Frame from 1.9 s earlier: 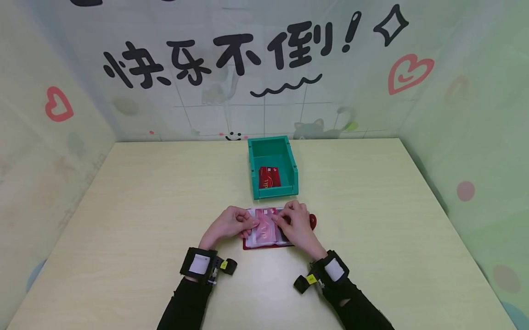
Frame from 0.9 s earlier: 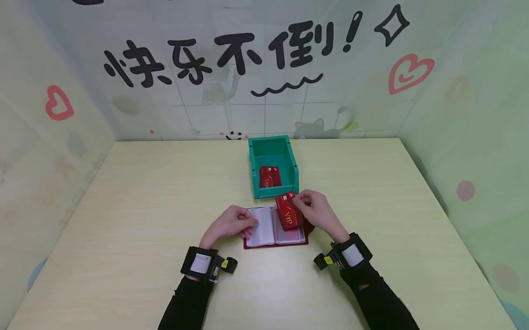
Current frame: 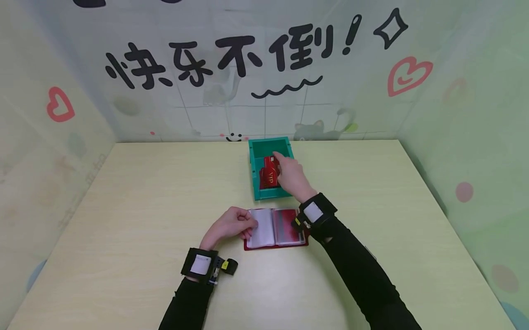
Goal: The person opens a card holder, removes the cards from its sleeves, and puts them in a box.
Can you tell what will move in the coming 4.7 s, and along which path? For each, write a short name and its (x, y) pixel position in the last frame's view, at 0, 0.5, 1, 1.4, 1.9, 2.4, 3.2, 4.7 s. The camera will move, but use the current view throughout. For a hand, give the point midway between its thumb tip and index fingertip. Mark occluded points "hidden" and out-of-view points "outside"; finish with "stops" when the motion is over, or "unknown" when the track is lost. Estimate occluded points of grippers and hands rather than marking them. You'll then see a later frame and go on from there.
red VIP card: (286, 225) (286, 225) (286, 225) (286, 225) (286, 225) (287, 226) (282, 226) (265, 227)
right hand: (271, 161) (268, 176) (266, 178) (279, 209) (283, 213) (285, 213) (275, 211) (268, 218)

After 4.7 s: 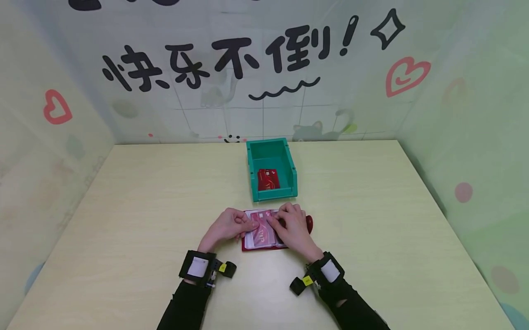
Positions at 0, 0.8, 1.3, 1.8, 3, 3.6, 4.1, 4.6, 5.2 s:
red VIP card: (263, 229) (269, 226) (271, 226) (283, 219) (267, 179) stops
left hand: (251, 225) (251, 224) (251, 224) (249, 224) (248, 225) (248, 225) (250, 224) (267, 217) (280, 214)
right hand: (266, 219) (271, 219) (273, 219) (282, 209) (269, 166) (268, 171) (267, 182) (283, 210) (288, 208)

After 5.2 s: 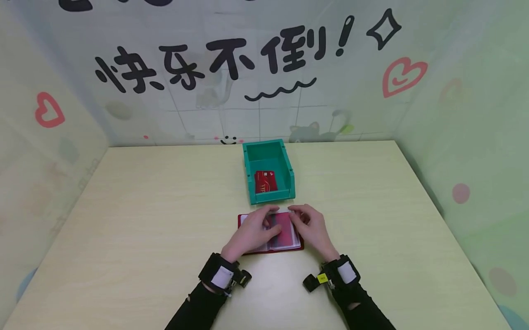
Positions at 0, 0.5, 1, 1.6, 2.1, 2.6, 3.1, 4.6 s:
red VIP card: (282, 230) (279, 229) (266, 228) (257, 230) (258, 232) (259, 232) (264, 231) (274, 180)
left hand: (277, 216) (274, 210) (267, 209) (249, 223) (249, 229) stops
right hand: (285, 210) (285, 208) (278, 215) (267, 221) (261, 224) (263, 223) (268, 222) (271, 169)

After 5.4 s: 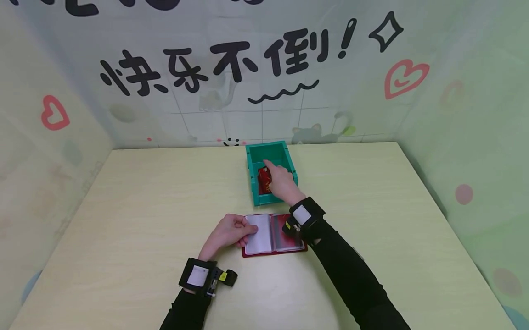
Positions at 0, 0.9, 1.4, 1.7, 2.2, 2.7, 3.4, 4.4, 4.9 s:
red VIP card: (284, 232) (284, 232) (284, 232) (284, 232) (284, 232) (286, 232) (285, 231) (264, 231) (261, 234)
left hand: (251, 229) (251, 229) (251, 229) (250, 227) (261, 225) (266, 228) (266, 228) (255, 227) (252, 233)
right hand: (264, 171) (264, 181) (263, 181) (271, 197) (284, 215) (286, 216) (286, 213) (268, 225) (267, 232)

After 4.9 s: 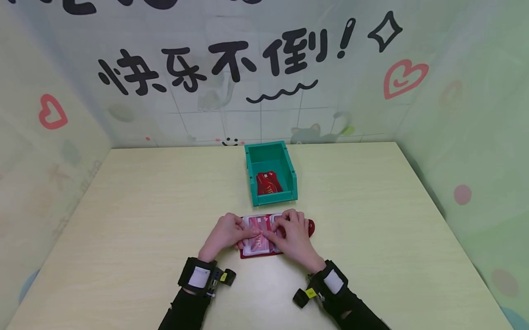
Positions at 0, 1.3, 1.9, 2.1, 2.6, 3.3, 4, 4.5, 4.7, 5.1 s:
red VIP card: (260, 234) (267, 233) (277, 231) (280, 222) (276, 186) (266, 179) (265, 183) stops
left hand: (250, 233) (251, 231) (251, 232) (251, 232) (251, 233) (250, 233) (251, 234) (251, 233) (251, 232) (251, 220)
right hand: (265, 232) (271, 231) (279, 226) (281, 219) (276, 185) (267, 170) (261, 183) (261, 184) (261, 182) (278, 211)

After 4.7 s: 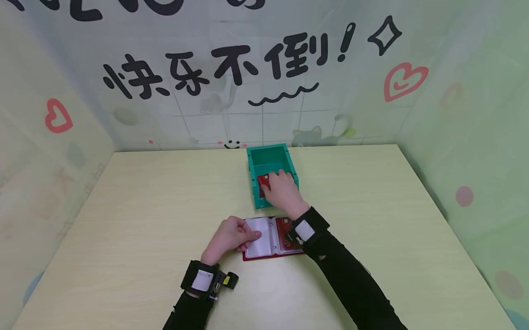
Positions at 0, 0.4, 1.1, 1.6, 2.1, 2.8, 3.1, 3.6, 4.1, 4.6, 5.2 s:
red VIP card: (285, 235) (285, 235) (285, 235) (285, 235) (285, 235) (285, 234) (284, 235) (282, 235) (279, 235) (271, 234) (260, 229)
left hand: (253, 233) (253, 222) (270, 225) (266, 223) (263, 222) (264, 225) (264, 224) (263, 225) (262, 227) (256, 221) (250, 214)
right hand: (263, 184) (280, 212) (286, 219) (282, 220) (277, 222) stops

